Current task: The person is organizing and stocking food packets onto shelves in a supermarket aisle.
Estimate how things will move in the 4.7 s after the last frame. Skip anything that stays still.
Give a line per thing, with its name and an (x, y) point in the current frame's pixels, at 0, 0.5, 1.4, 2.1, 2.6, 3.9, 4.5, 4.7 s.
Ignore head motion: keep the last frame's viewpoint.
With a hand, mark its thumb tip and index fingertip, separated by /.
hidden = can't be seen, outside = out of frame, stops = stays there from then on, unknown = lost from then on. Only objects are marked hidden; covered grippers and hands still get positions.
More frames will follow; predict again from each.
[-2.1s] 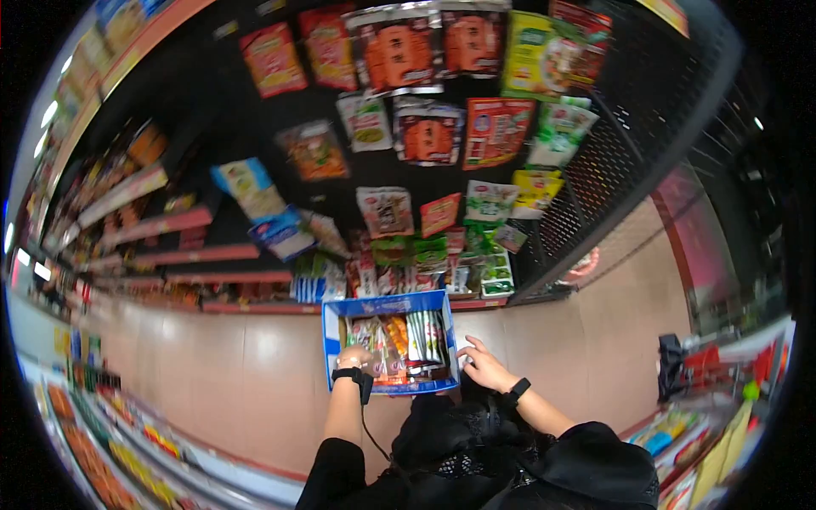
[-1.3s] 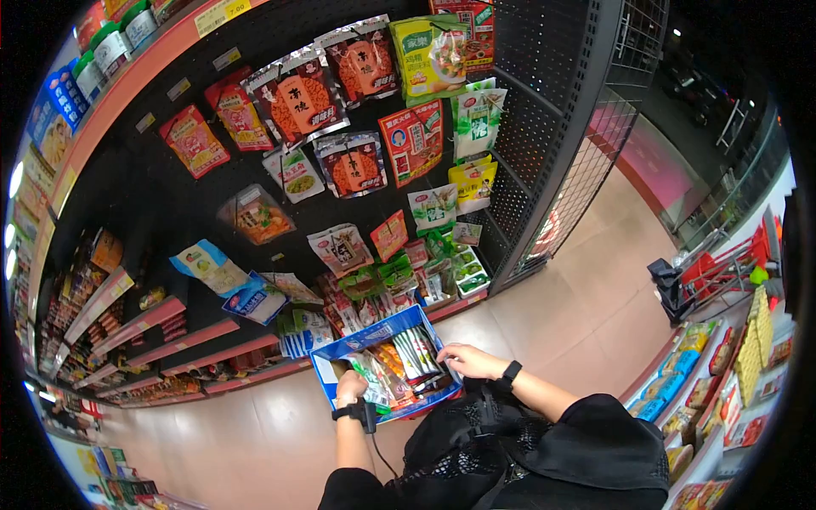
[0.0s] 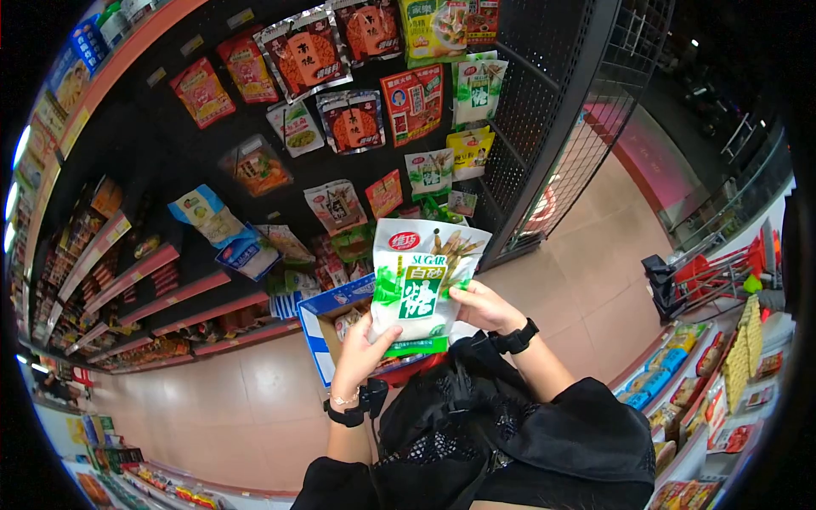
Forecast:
white and green sugar bag: (422, 286) (407, 269) (501, 127) (501, 111) (488, 101) (482, 91) stops
left hand: (399, 328)/(394, 310) (392, 314)/(379, 299) (506, 160)/(482, 126) (505, 143)/(480, 112) (488, 126)/(465, 100) (388, 353)/(380, 355) (397, 305)/(391, 301) (420, 304)/(384, 302)
right hand: (454, 285)/(433, 279) (451, 295)/(434, 279) (525, 156)/(514, 156) (527, 139)/(516, 136) (523, 160)/(517, 159) (421, 288)/(411, 284) (454, 300)/(445, 301) (468, 304)/(461, 304)

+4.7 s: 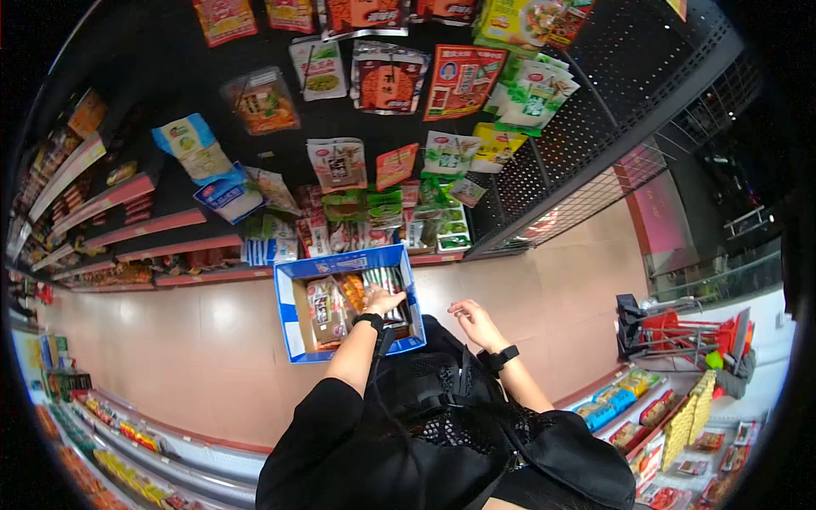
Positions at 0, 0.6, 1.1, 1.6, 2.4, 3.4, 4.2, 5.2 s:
stack of tofu seasoning packets: (386, 293) (383, 288) (386, 293) (370, 314) (363, 291) (361, 368) (383, 363) (394, 394)
left hand: (406, 291)/(367, 279) (399, 286)/(364, 287) (388, 304)/(360, 284) (359, 325)/(343, 306) (381, 310)/(348, 300) (350, 366)/(355, 348) (373, 369)/(372, 348) (375, 401)/(379, 365)
right hand: (461, 311)/(454, 308) (475, 310)/(470, 308) (464, 283)/(457, 281) (391, 285)/(389, 284) (368, 257)/(345, 271) (396, 336)/(386, 329) (445, 335)/(433, 330) (453, 341)/(432, 340)

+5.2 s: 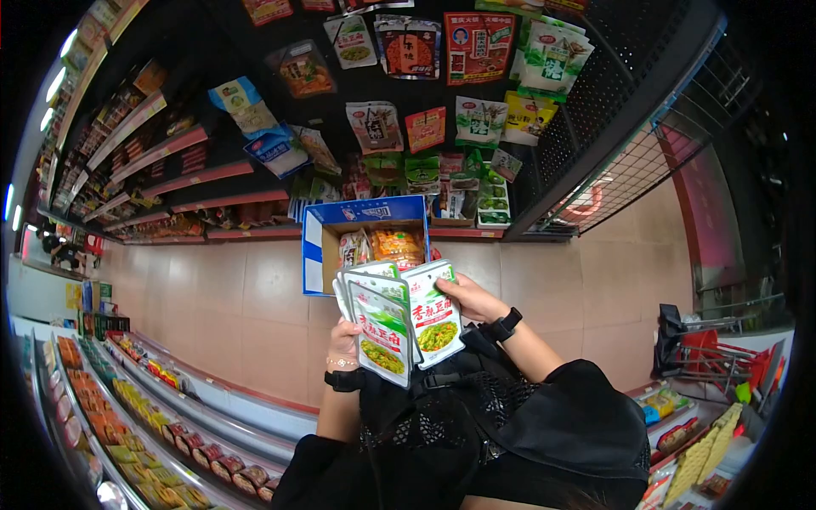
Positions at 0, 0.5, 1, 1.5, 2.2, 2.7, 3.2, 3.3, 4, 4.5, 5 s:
stack of tofu seasoning packets: (376, 323) (384, 320) (385, 317) (402, 310) (341, 318) (275, 356) (266, 328) (272, 311) (292, 203) (278, 137) (298, 128)
white tofu seasoning packet: (433, 314) (440, 314) (447, 319) (461, 317) (403, 317) (319, 281) (322, 253) (335, 230) (340, 147) (321, 92) (317, 83)
left hand: (355, 325)/(369, 293) (362, 326)/(380, 292) (368, 324)/(382, 291) (383, 319)/(397, 287) (321, 326)/(338, 298) (251, 346)/(270, 328) (253, 328)/(270, 305) (259, 308)/(275, 288) (276, 201)/(309, 185) (261, 134)/(299, 119) (282, 125)/(313, 114)
right hand: (439, 275)/(422, 274) (446, 267)/(436, 265) (446, 277)/(446, 271) (450, 282)/(442, 278) (400, 275)/(400, 273) (327, 256)/(333, 253) (339, 230)/(343, 227) (348, 215)/(354, 212) (358, 109)/(362, 108) (331, 55)/(336, 54) (324, 51)/(328, 49)

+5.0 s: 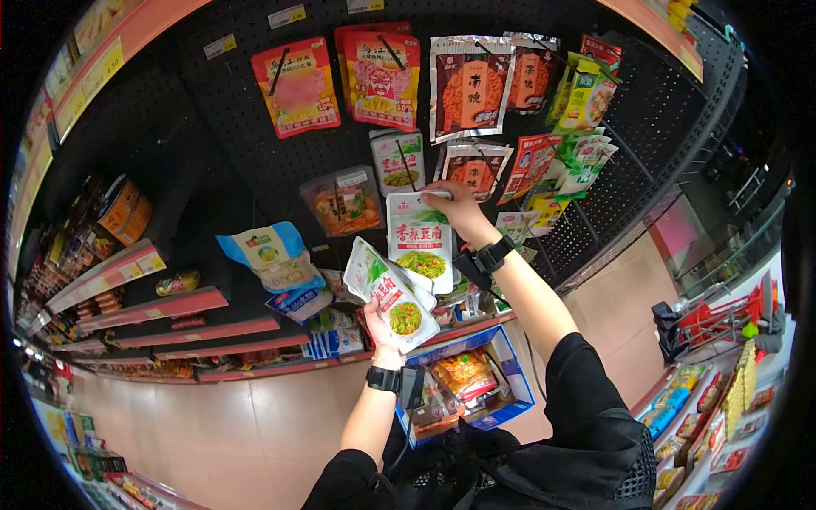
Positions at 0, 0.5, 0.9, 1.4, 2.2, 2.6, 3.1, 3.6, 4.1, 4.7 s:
stack of tofu seasoning packets: (391, 295) (391, 295) (395, 290) (393, 287) (394, 281) (392, 294) (391, 317) (390, 332) (388, 341) (402, 375)
white tofu seasoning packet: (420, 240) (421, 240) (421, 238) (419, 235) (421, 232) (415, 219) (409, 201) (393, 171) stops
white tofu seasoning packet: hidden hidden hidden hidden hidden hidden hidden hidden (423, 356) (449, 379)
left hand: (374, 296)/(397, 272) (373, 295)/(400, 269) (376, 286)/(402, 264) (374, 283)/(399, 261) (376, 278)/(398, 260) (372, 293)/(392, 276) (376, 319)/(390, 304) (378, 336)/(392, 319) (394, 346)/(394, 333) (409, 378)/(403, 360)
right hand: (424, 195)/(422, 190) (426, 195)/(423, 192) (426, 194)/(424, 191) (426, 192)/(424, 186) (428, 194)/(422, 188) (425, 182)/(424, 169) (417, 227)/(407, 199) (402, 191)/(400, 162) (430, 336)/(424, 314) (456, 357)/(447, 339)

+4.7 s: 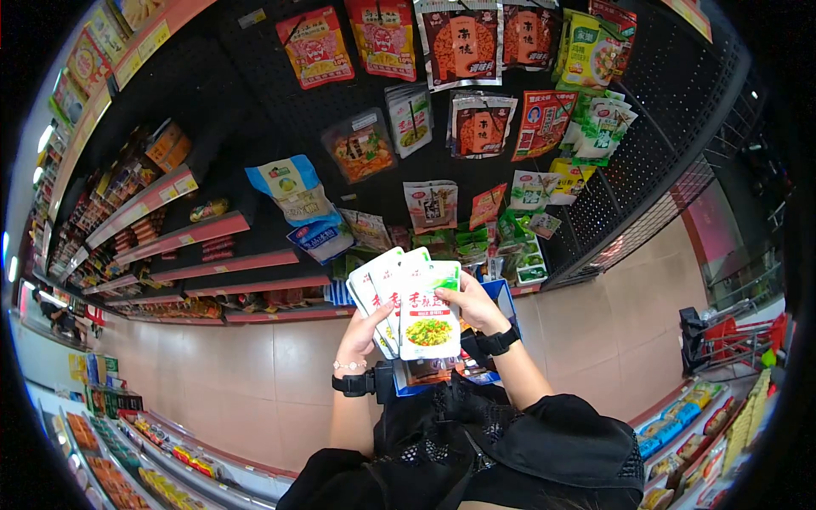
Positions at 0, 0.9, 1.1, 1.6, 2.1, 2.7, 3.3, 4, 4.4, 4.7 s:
stack of tofu seasoning packets: (385, 300) (383, 304) (381, 305) (380, 304) (388, 297) (388, 299) (388, 301) (387, 302) (379, 290) (382, 264)
white tofu seasoning packet: (428, 310) (425, 313) (425, 314) (426, 314) (430, 306) (422, 172) (417, 171) (415, 151) (413, 125) (413, 124)
left hand: (390, 301)/(390, 287) (394, 307)/(398, 294) (393, 309)/(398, 296) (394, 309)/(397, 295) (403, 300)/(408, 289) (379, 294)/(386, 286) (379, 295)/(387, 289) (378, 297)/(388, 291) (376, 291)/(382, 282) (375, 266)/(378, 252)
right hand: (437, 287)/(433, 271) (434, 287)/(432, 264) (434, 289)/(434, 265) (434, 290)/(436, 272) (439, 281)/(437, 270) (432, 153)/(434, 142) (429, 152)/(431, 140) (425, 133)/(427, 123) (429, 129)/(445, 122) (396, 246)/(388, 234)

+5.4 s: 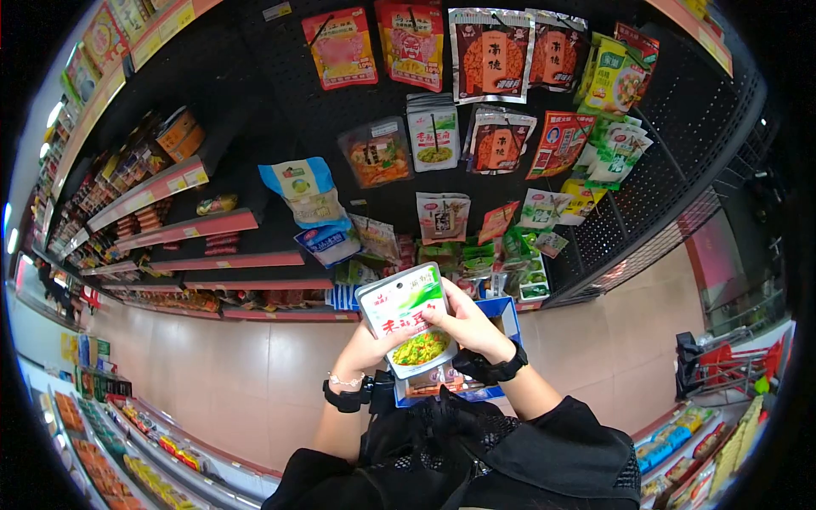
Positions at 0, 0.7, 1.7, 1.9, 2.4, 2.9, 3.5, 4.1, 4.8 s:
stack of tofu seasoning packets: (407, 320) (412, 333) (443, 193) (440, 190) (438, 186) (439, 172) (438, 147) stops
left hand: (411, 328)/(411, 299) (412, 336)/(415, 316) (399, 333)/(375, 310) (405, 345)/(383, 318) (405, 344)/(382, 321) (407, 345)/(384, 325) (404, 347)/(387, 324) (401, 388)/(393, 381) (405, 397)/(397, 396)
right hand: (424, 309)/(417, 283) (421, 327)/(414, 298) (452, 184)/(452, 175) (447, 181)/(448, 173) (446, 175)/(446, 167) (446, 161)/(446, 154) (478, 271)/(474, 269) (515, 369)/(519, 361) (517, 379)/(523, 373)

